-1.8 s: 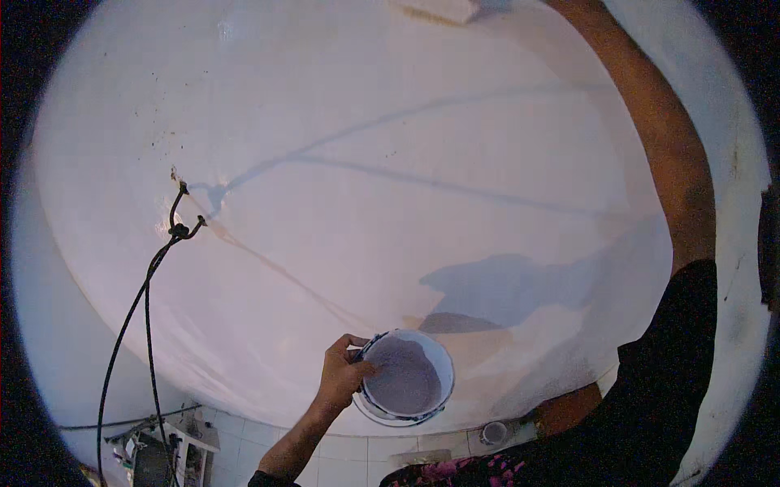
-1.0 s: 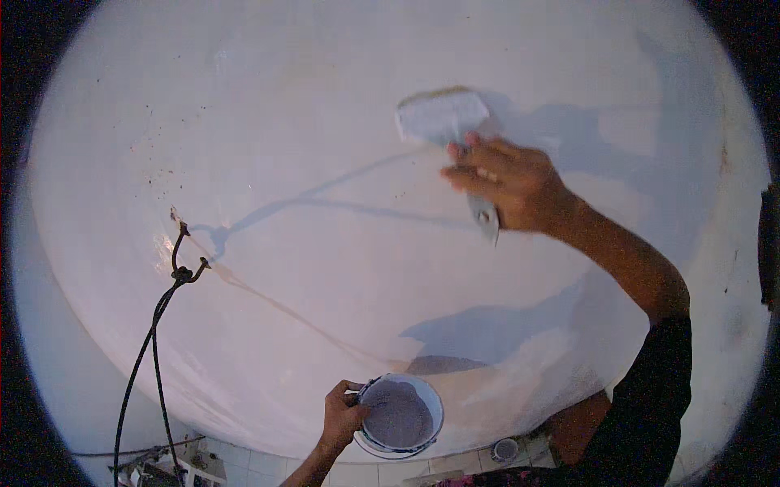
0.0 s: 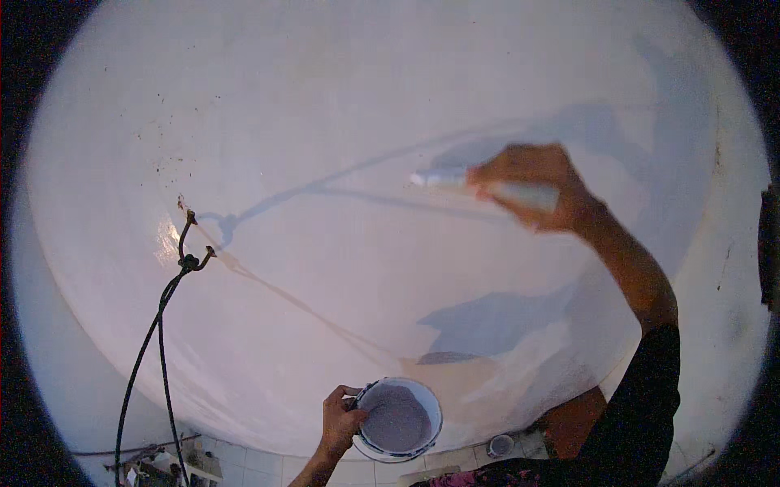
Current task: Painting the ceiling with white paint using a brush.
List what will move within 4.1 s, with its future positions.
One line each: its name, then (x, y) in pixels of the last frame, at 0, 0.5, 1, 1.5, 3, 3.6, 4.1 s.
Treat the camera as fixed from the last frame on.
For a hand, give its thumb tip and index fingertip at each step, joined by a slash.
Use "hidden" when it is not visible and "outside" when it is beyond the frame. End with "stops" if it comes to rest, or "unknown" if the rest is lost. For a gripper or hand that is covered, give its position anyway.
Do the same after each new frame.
wide white paintbrush: (453, 180) (499, 75) (512, 65) (527, 54) (480, 230) (453, 238) (458, 170)
right hand: (487, 199)/(477, 184) (518, 39)/(516, 35) outside (543, 96)/(545, 85) (489, 285)/(476, 275) (460, 221)/(462, 213) (469, 145)/(464, 128)

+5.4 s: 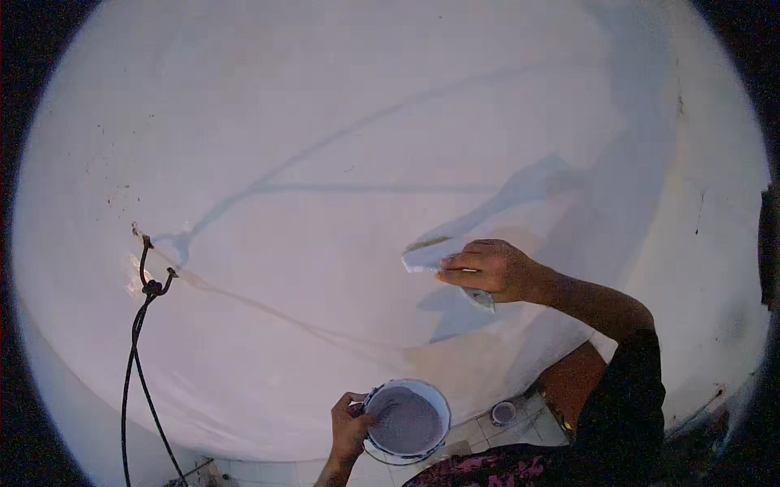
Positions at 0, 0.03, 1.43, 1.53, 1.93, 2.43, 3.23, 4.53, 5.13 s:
wide white paintbrush: (436, 257) (435, 261) (324, 86) (313, 3) outside (249, 16) (358, 324) (342, 424) (376, 424)
small paint bucket: (407, 420) (407, 420) (388, 423) (386, 424) (375, 434) (362, 439) (353, 439) (340, 429) (358, 436)
left hand: (376, 419)/(368, 400) (375, 419)/(367, 400) (356, 426)/(349, 410) (354, 427)/(347, 411) (343, 438)/(336, 422) (334, 440)/(327, 424) (326, 438)/(319, 427) stops
right hand: (464, 285)/(445, 275) (463, 285)/(445, 275) (343, 100)/(319, 87) outside outside outside (373, 348)/(374, 336) (334, 434)/(340, 418) (390, 407)/(392, 403)

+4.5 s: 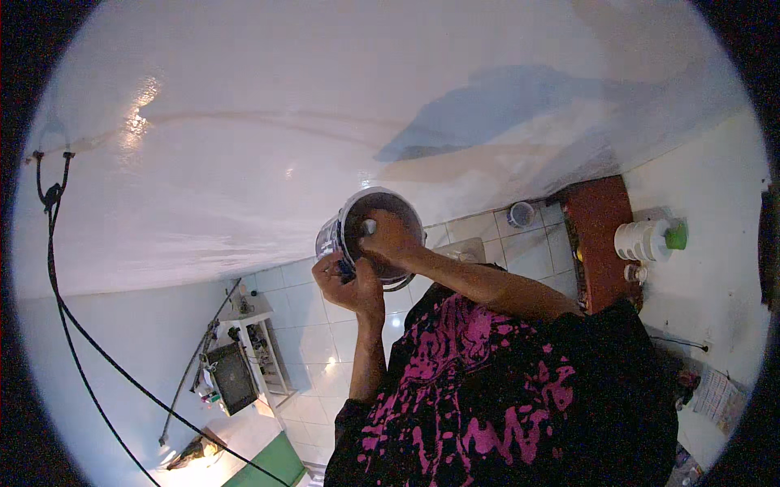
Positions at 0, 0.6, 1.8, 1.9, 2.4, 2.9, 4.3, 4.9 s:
wide white paintbrush: (368, 226) (421, 225) (430, 273) (424, 291) outside hidden hidden hidden
small paint bucket: (369, 237) (397, 245) (405, 282) (399, 305) (404, 253) (484, 206) (427, 266) (422, 264)
left hand: (355, 258)/(338, 256) (362, 259)/(341, 250) (362, 258)/(350, 234) (345, 275)/(332, 248) (274, 186)/(279, 120) (401, 166)/(387, 113) (396, 261)/(382, 247) (392, 255)/(378, 243)
right hand: (361, 244)/(364, 219) (440, 196)/(441, 189) (454, 261)/(467, 246) (455, 276)/(474, 253) unknown

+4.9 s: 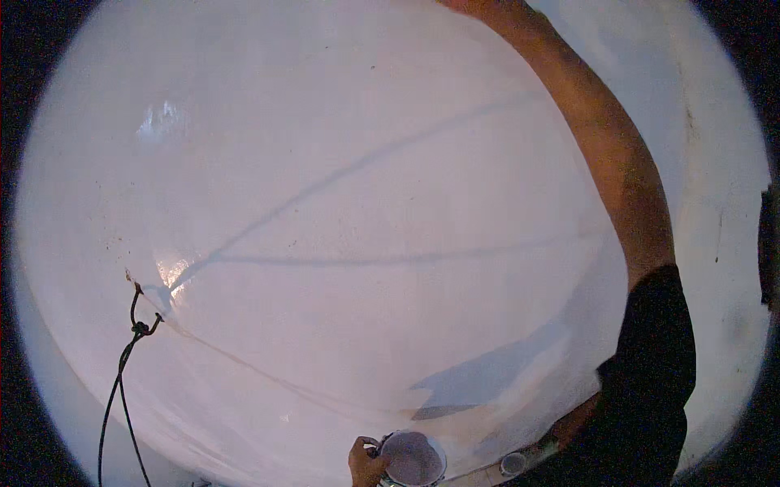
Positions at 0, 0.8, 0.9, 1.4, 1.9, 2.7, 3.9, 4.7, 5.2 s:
wide white paintbrush: hidden hidden (340, 49) (381, 122) (426, 363) (414, 212) (462, 412) (457, 467) (447, 466)
small paint bucket: (412, 459) (424, 469) (425, 470) (424, 478) (426, 482) (434, 480) (427, 473) (423, 463) (423, 464)
left hand: (387, 451)/(375, 442) (399, 461)/(387, 452) (400, 463)/(387, 455) (399, 473)/(390, 461) (399, 479)/(389, 468) (405, 478)/(397, 466) (398, 480)/(389, 470) (400, 482)/(391, 484) (417, 483)/outside
right hand: outside outside (340, 35)/(335, 28) (415, 161)/(401, 148) (450, 369)/(443, 369) (423, 236)/(410, 225) (481, 400)/(483, 394) (457, 473)/(461, 468) (439, 469)/(442, 460)

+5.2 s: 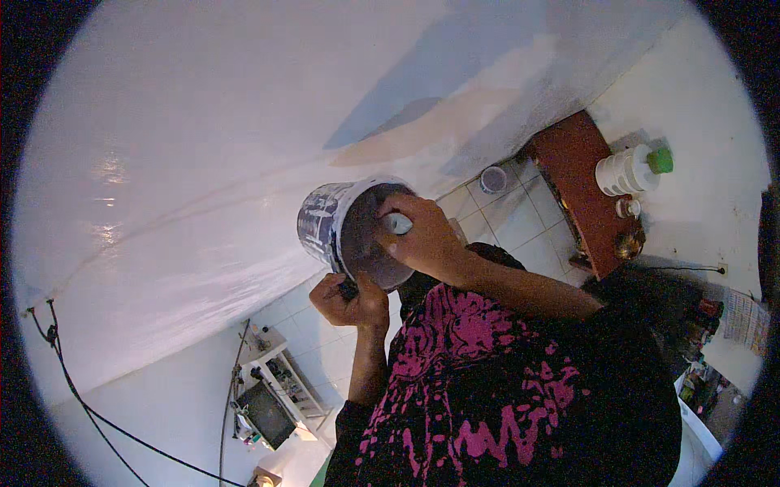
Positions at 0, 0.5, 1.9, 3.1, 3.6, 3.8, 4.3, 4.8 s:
wide white paintbrush: (392, 224) (387, 218) (408, 230) (428, 247) (424, 141) (450, 106) (458, 125) (474, 147)
small paint bucket: (356, 231) (368, 222) (395, 232) (415, 230) (407, 207) (431, 202) (427, 198) (441, 190)
left hand: (355, 266)/(337, 280) (372, 255)/(355, 268) (373, 248)/(355, 249) (385, 233)/(363, 232) (336, 205)/(302, 194) (345, 193)/(308, 180) (322, 181)/(291, 157) (332, 159)/(304, 129)
right hand: (382, 232)/(384, 216) (379, 230)/(379, 207) (424, 228)/(419, 217) (443, 252)/(430, 233) (473, 114)/(446, 90) (511, 61)/(473, 35) (515, 92)/(469, 46) (611, 128)/(525, 31)

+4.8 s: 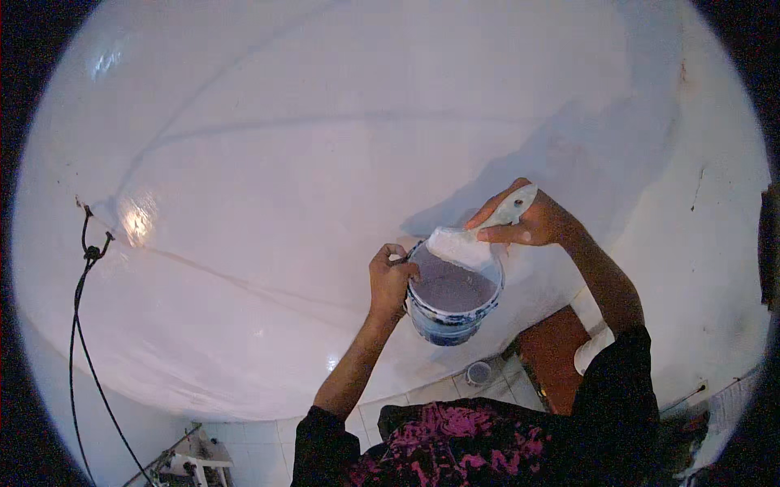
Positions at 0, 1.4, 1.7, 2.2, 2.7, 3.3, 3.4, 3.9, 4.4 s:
wide white paintbrush: (467, 242) (457, 231) (457, 209) (444, 141) (446, 202) (445, 20) outside (421, 67) (435, 50)
small paint bucket: (452, 291) (446, 285) (451, 282) (439, 305) (407, 351) (422, 358) (423, 360) (417, 356) (417, 353)
left hand: (412, 269)/(404, 255) (408, 266)/(400, 255) (411, 266)/(404, 256) (404, 298)/(394, 288) (382, 352)/(370, 342) (397, 354)/(386, 346) (397, 356)/(386, 347) (391, 354)/(379, 348) (393, 349)/(380, 343)
right hand: (485, 238)/(474, 227) (473, 228)/(464, 217) (475, 203)/(467, 193) (467, 155)/(461, 146) (470, 213)/(460, 205) outside (456, 1)/outside (447, 72)/(435, 59) outside

